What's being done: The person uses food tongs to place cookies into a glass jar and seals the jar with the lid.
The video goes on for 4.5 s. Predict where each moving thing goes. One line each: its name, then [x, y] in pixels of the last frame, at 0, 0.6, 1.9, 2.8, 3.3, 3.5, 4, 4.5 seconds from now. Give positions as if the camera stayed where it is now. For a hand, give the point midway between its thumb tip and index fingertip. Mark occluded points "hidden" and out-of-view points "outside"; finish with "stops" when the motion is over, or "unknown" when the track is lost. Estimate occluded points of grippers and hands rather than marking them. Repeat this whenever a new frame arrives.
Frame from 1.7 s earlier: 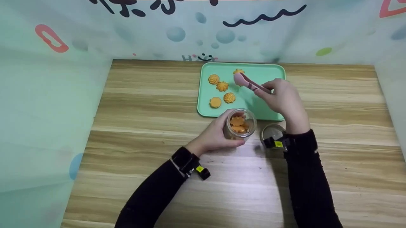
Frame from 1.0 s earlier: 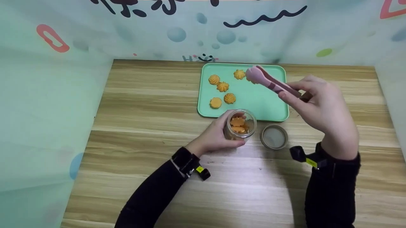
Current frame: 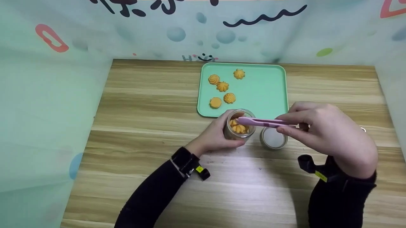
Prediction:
pink food tongs: [269, 124] [268, 117] [251, 79] [253, 82] [261, 100] stops
flower-shaped cookie: [239, 74] [239, 74] [239, 74] [243, 77] [249, 95] stops
right hand: [276, 124] [275, 117] [255, 79] [258, 84] [267, 102] [270, 102] [270, 103] [270, 105]

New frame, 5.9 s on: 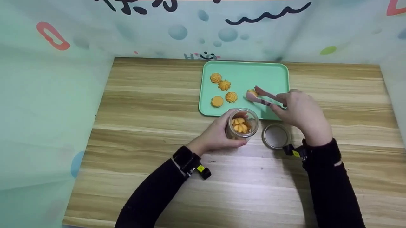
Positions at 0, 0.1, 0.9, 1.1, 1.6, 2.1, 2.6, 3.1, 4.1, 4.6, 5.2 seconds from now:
pink food tongs: [266, 99] [266, 100] [265, 103] [265, 103] [268, 102] [267, 101] [276, 101] [271, 100] [270, 100] [270, 100] [281, 100]
flower-shaped cookie: [252, 94] [252, 96] [251, 98] [251, 98] [250, 99] [250, 102] [255, 95] [255, 95] [252, 95] [250, 95] [249, 91]
right hand: [273, 101] [273, 103] [273, 107] [274, 108] [275, 106] [274, 105] [284, 105] [281, 106] [280, 105] [280, 105] [288, 104]

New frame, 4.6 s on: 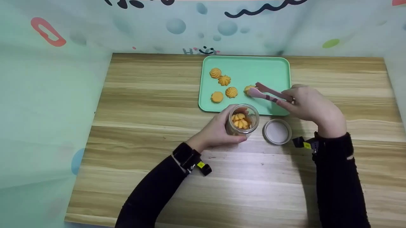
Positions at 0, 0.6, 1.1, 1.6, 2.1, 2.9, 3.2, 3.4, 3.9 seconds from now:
pink food tongs: [271, 95] [282, 95] [276, 116] [274, 119] [275, 105] [252, 91] [248, 96] [246, 94] [246, 92]
flower-shaped cookie: [250, 90] [249, 86] [242, 112] [241, 123] hidden hidden hidden hidden hidden
right hand: [281, 100] [289, 99] [288, 120] [285, 121] [286, 108] [258, 91] [255, 94] [252, 91] [251, 88]

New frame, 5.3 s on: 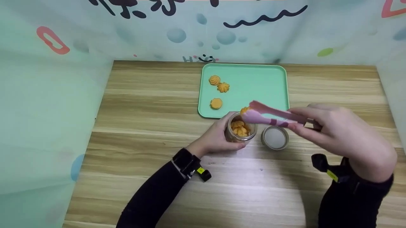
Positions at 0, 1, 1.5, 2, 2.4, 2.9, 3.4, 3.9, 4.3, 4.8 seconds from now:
pink food tongs: [275, 118] [262, 128] [261, 128] [264, 127] [263, 103] [245, 82] [240, 86] stops
round swirl cookie: [246, 113] [240, 124] [239, 124] [239, 128] hidden hidden hidden hidden hidden hidden
right hand: [287, 117] [271, 127] [270, 127] [274, 126] [271, 102] [252, 81] [245, 84] [245, 85] [244, 84] [249, 86]

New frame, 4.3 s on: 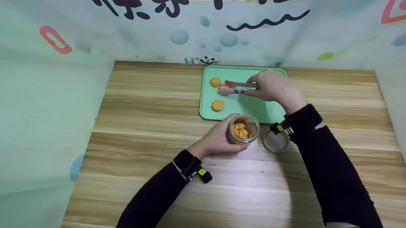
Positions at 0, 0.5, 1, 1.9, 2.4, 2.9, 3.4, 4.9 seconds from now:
pink food tongs: [240, 88] [243, 88] [263, 94] [278, 125] [270, 131] [269, 131] [270, 131] [234, 100]
flower-shaped cookie: [225, 88] [227, 87] [238, 89] [247, 119] [242, 127] [242, 129] [241, 131] hidden
right hand: [245, 86] [251, 88] [273, 94] [290, 126] [281, 132] [280, 132] [282, 131] [239, 97]

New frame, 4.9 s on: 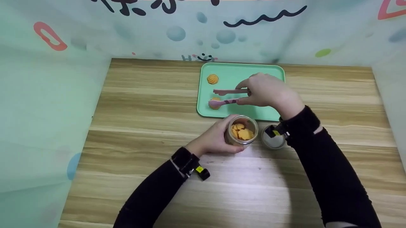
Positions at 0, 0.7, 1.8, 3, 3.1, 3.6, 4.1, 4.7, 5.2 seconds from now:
pink food tongs: [231, 97] [230, 100] [265, 102] [267, 131] [267, 131] [265, 131] [265, 132] [266, 121] [250, 79]
flat scalloped cookie: [215, 103] [216, 102] [241, 97] [244, 128] [243, 128] [242, 129] [242, 129] hidden hidden
right hand: [236, 94] [235, 98] [277, 103] [279, 131] [278, 131] [277, 132] [278, 133] [279, 122] [257, 78]

